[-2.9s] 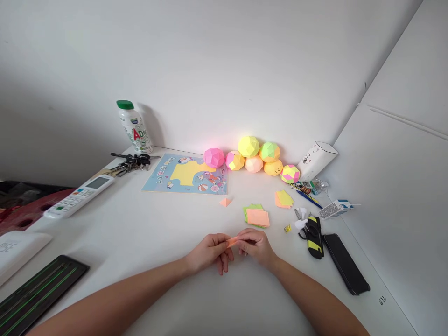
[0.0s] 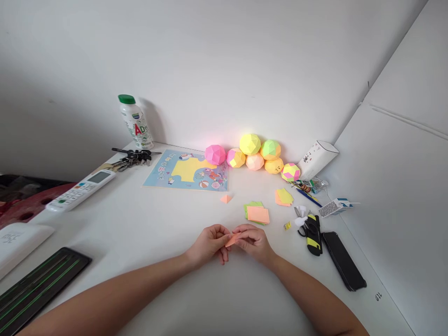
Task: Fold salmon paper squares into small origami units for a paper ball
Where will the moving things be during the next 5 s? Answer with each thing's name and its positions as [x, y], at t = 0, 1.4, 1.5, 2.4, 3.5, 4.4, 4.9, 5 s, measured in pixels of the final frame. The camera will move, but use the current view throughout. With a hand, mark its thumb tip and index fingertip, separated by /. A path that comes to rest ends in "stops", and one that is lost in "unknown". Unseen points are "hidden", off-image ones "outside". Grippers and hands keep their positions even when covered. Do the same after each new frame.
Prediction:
left hand: [235, 233]/[229, 238] [236, 239]/[235, 245] [236, 239]/[236, 246] [235, 237]/[233, 244] [236, 240]/[233, 252] [237, 240]/[230, 252] stops
right hand: [238, 242]/[234, 242] [238, 236]/[241, 240] [238, 236]/[241, 240] [238, 235]/[237, 238] [237, 235]/[238, 241] [237, 244]/[242, 247] stops

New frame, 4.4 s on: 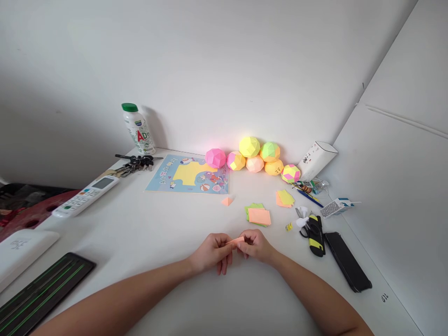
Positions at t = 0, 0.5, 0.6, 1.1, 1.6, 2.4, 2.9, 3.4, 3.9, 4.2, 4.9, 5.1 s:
left hand: [239, 242]/[232, 254] [241, 247]/[230, 259] [240, 245]/[231, 256] [239, 242]/[231, 252] [235, 248]/[231, 251] [234, 243]/[228, 246] [235, 238]/[233, 239] [232, 234]/[233, 237] [234, 238]/[234, 239] [236, 237]/[236, 238] stops
right hand: [238, 245]/[244, 249] [241, 252]/[243, 252] [242, 250]/[242, 249] [238, 246]/[239, 246] [241, 248]/[242, 248] [243, 241]/[245, 244] [241, 242]/[245, 246] [239, 242]/[235, 235] [238, 240]/[237, 239] [238, 241]/[236, 240] [238, 241]/[242, 245] [238, 240]/[242, 243]

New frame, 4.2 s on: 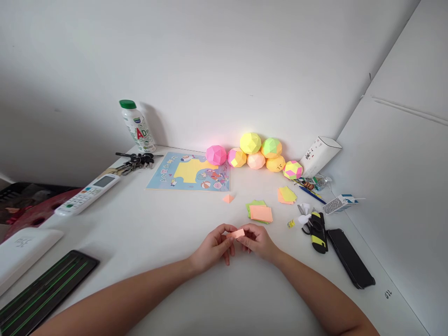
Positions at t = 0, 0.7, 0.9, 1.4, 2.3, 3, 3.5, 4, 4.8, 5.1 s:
salmon paper square: [238, 233] [238, 235] [238, 233] [240, 233] [237, 238] [237, 243] [237, 238] [239, 238] stops
right hand: [239, 238]/[237, 237] [240, 239]/[244, 242] [240, 237]/[243, 240] [241, 236]/[238, 229] [238, 244]/[237, 241] [238, 243]/[242, 248] [239, 238]/[245, 245] [240, 236]/[243, 238] stops

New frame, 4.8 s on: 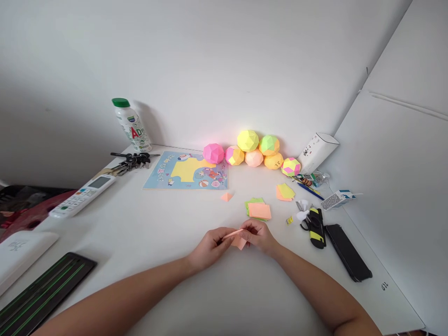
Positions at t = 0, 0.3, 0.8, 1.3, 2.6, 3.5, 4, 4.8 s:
left hand: [234, 236]/[242, 236] [234, 236]/[243, 234] [235, 236]/[244, 231] [235, 236]/[243, 240] [237, 236]/[237, 235] [235, 232]/[229, 238] stops
right hand: [241, 234]/[242, 233] [241, 233]/[241, 233] [241, 233]/[242, 233] [241, 233]/[242, 234] [239, 236]/[234, 233] [238, 237]/[236, 242] stops

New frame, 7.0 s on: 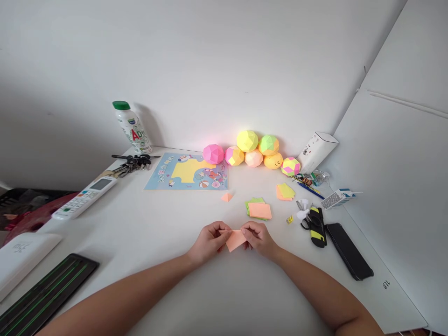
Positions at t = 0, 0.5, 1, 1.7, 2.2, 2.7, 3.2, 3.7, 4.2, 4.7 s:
left hand: [232, 231]/[228, 237] [233, 233]/[226, 240] [231, 231]/[224, 237] [232, 232]/[225, 238] [234, 238]/[227, 241] [236, 240]/[231, 244] [228, 232]/[223, 236] [226, 222]/[224, 229] [230, 225]/[224, 231] [231, 227]/[225, 227]
right hand: [242, 232]/[241, 236] [240, 235]/[239, 238] [242, 232]/[241, 231] [238, 237]/[240, 236] [240, 238]/[241, 242] [239, 240]/[239, 242] [242, 236]/[245, 237] [243, 231]/[246, 234] [244, 230]/[245, 233] [243, 234]/[244, 235]

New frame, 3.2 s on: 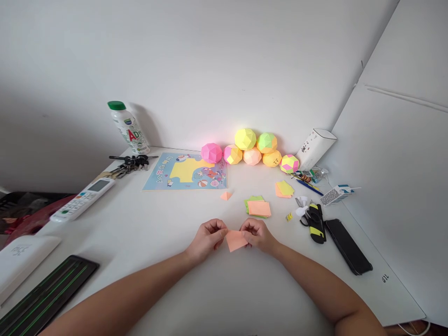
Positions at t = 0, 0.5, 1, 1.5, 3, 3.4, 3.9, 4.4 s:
left hand: [228, 230]/[222, 235] [225, 221]/[223, 228] [229, 224]/[224, 230] [230, 226]/[224, 226] [231, 233]/[235, 229] [234, 242]/[242, 230] [232, 239]/[239, 224] [232, 236]/[238, 222]

